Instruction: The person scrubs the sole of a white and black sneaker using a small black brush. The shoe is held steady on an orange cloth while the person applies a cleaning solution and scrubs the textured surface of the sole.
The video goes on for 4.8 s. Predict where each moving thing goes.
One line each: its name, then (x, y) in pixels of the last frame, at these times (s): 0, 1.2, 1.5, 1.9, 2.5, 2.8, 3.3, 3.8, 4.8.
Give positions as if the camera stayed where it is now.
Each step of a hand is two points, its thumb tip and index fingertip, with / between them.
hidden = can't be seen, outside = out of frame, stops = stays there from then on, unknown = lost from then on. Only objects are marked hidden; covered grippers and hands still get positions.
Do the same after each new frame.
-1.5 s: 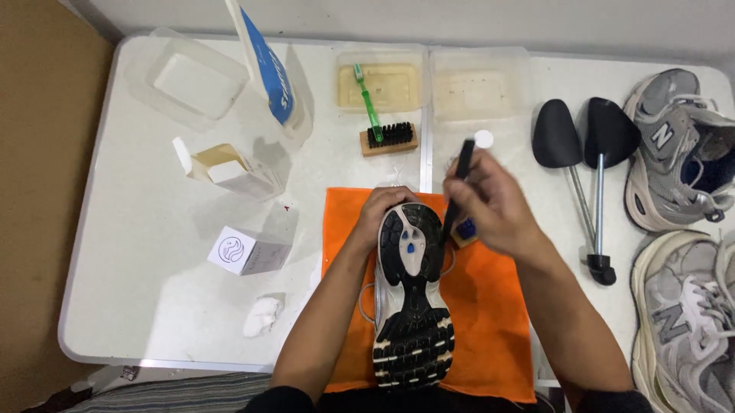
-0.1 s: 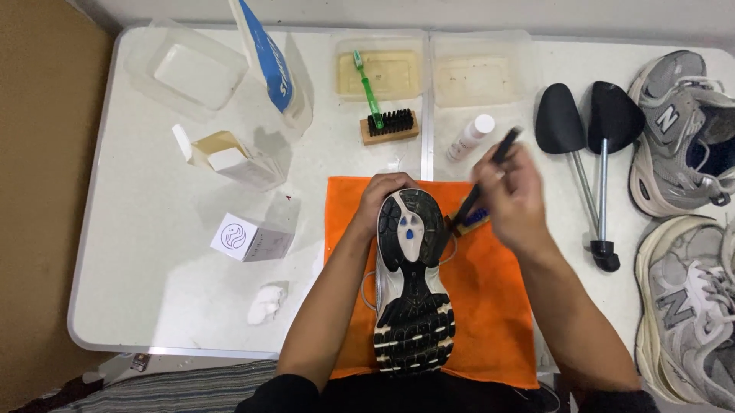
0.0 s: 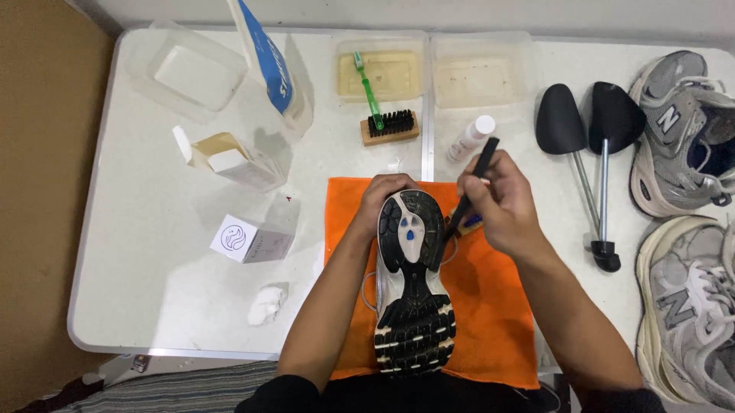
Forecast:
thin black long-handled brush: (466, 200) (426, 170) (423, 168) (435, 145) (453, 146) (482, 175) (487, 207) (482, 203) (445, 143)
left hand: (408, 178)/(422, 189) (426, 187)/(424, 173) (412, 175)/(420, 176) (421, 189)/(419, 173) (419, 184)/(418, 172) (408, 175)/(422, 191) (408, 173)/(424, 190) (411, 173)/(425, 187) (412, 176)/(409, 193)
right hand: (474, 164)/(477, 158) (417, 153)/(424, 151) (412, 156)/(421, 153) (428, 128)/(440, 125) (464, 114)/(476, 121) (502, 142)/(524, 163) (520, 198)/(531, 202) (510, 192)/(527, 200) (453, 115)/(463, 110)

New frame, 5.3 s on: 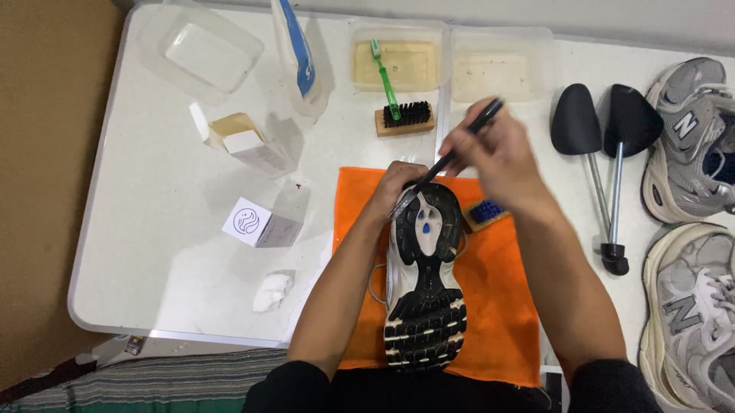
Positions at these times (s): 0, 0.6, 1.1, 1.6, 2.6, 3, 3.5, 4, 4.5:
thin black long-handled brush: (448, 156) (451, 173) (434, 195) (426, 150) (425, 177) (443, 191) (496, 179) (453, 213) (456, 200)
wooden brush with blue bristles: (488, 211) (488, 211) (488, 211) (488, 211) (488, 211) (488, 211) (488, 211) (488, 211) (509, 206)
left hand: (420, 170)/(429, 185) (423, 167)/(435, 188) (431, 175)/(439, 175) (427, 184)/(427, 180) (418, 174)/(421, 191) (422, 168)/(433, 190) (425, 169)/(438, 185) (421, 167)/(439, 186) (414, 164)/(434, 182)
right hand: (454, 129)/(464, 120) (455, 147)/(461, 138) (421, 193)/(425, 180) (418, 138)/(422, 136) (406, 180)/(406, 168) (434, 189)/(444, 169) (521, 194)/(520, 195) (453, 217)/(453, 213) (459, 210)/(455, 201)

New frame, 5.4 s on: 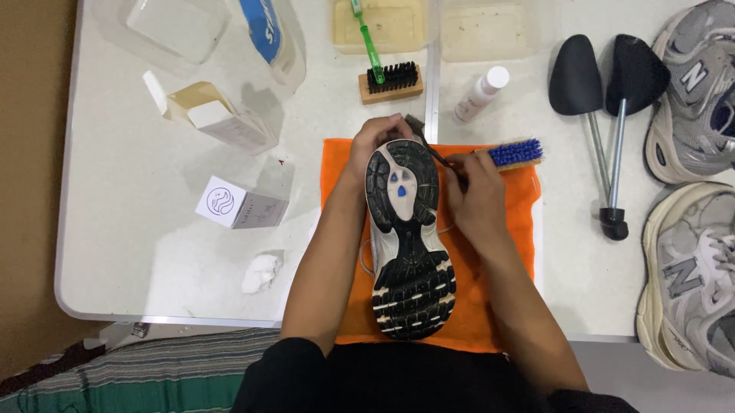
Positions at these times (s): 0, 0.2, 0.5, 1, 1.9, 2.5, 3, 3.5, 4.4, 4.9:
white and black sneaker: (410, 239) (395, 240) (398, 242) (394, 246) (386, 247) (394, 241) (403, 237) (413, 237) (410, 240) (408, 241)
thin black long-handled brush: (446, 163) (447, 157) (479, 98) (501, 36) (508, 34) (565, 86) (474, 127) (476, 158) (461, 146) (469, 136)
left hand: (396, 115)/(416, 133) (385, 116)/(404, 140) (386, 119)/(404, 139) (386, 123)/(404, 141) (375, 128)/(391, 144) (384, 118)/(398, 133) (388, 118)/(407, 131) (401, 120)/(414, 138) (401, 122)/(414, 143) (401, 125)/(412, 145)
right hand: (447, 167)/(448, 160) (456, 165)/(451, 158) (485, 131)/(487, 128) (507, 46)/(508, 43) (511, 45)/(511, 40) (616, 64)/(604, 64) (494, 99)/(490, 90) (502, 127)/(492, 119) (461, 141)/(464, 114) (467, 129)/(469, 99)

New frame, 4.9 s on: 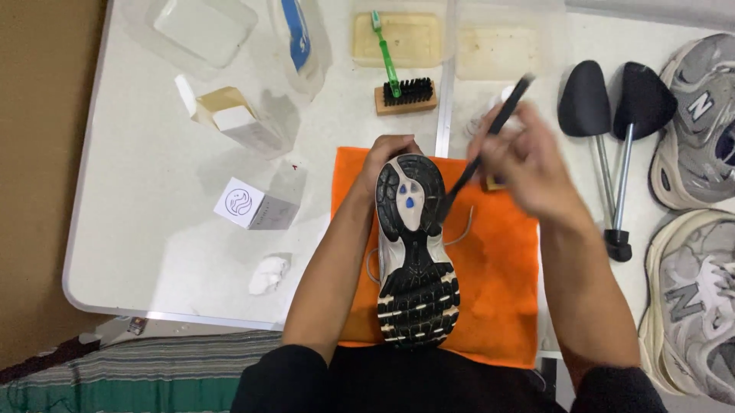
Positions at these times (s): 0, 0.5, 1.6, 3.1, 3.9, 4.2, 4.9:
thin black long-handled brush: (482, 151) (496, 152) (487, 140) (456, 103) (476, 133) (499, 154) (460, 102)
right hand: (481, 144)/(485, 116) (513, 130)/(518, 112) (492, 128)/(499, 106) (453, 92)/(450, 79) (472, 132)/(469, 112) (500, 153)/(506, 133) (468, 90)/(469, 78)

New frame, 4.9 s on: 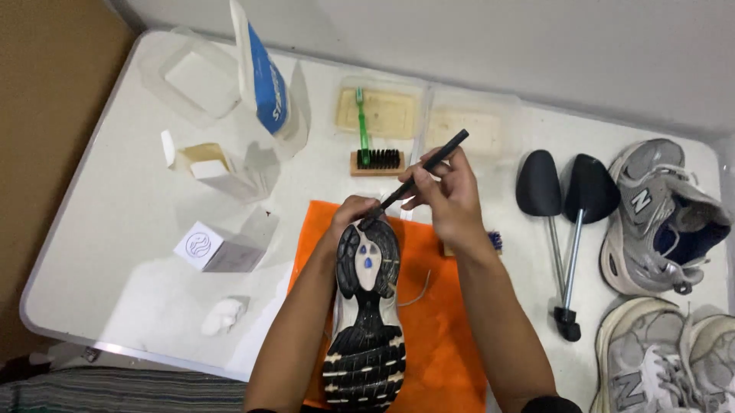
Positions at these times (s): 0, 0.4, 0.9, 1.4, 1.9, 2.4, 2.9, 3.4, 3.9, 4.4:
white and black sneaker: (366, 310) (372, 312) (374, 316) (379, 315) (374, 316) (372, 318) (378, 323) (371, 319) (384, 323) (384, 320)
thin black long-handled brush: (413, 179) (434, 268) (415, 264) (424, 264) (409, 257) (413, 265) (432, 263) (418, 261) (439, 269) (435, 259)
left hand: (373, 205)/(385, 225) (381, 199)/(390, 223) (372, 202)/(385, 222) (381, 209)/(386, 226) (377, 206)/(381, 223) (376, 208)/(382, 228) (375, 212)/(383, 225) (347, 220)/(378, 220) (378, 223)/(402, 228) (373, 221)/(396, 229)
right hand: (419, 170)/(423, 159) (433, 272)/(458, 277) (424, 273)/(423, 272) (432, 276)/(431, 268) (411, 260)/(412, 257) (417, 271)/(416, 263) (441, 270)/(440, 262) (427, 270)/(423, 265) (442, 276)/(443, 270) (443, 267)/(444, 264)

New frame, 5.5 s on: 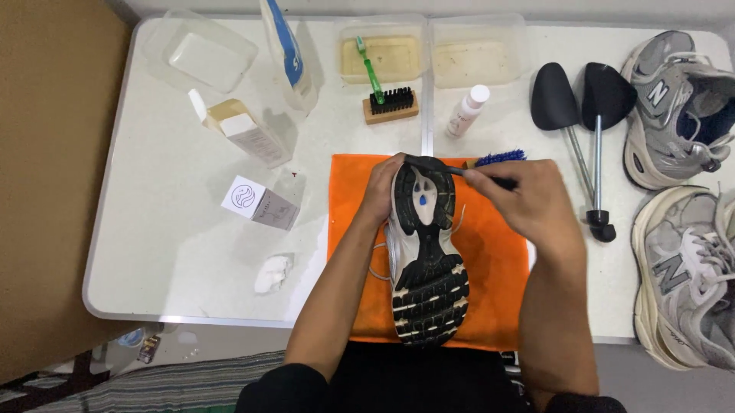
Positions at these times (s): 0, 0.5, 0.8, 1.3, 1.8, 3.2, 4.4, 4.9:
thin black long-handled brush: (462, 172) (468, 173) (466, 172) (472, 178) (484, 193) (503, 165) (494, 186) (458, 146)
right hand: (467, 173)/(465, 175) (476, 178)/(477, 174) (473, 174)/(473, 173) (488, 184)/(484, 180) (497, 200)/(493, 194) (539, 148)/(544, 154) (535, 174)/(538, 172) (471, 116)/(477, 123)

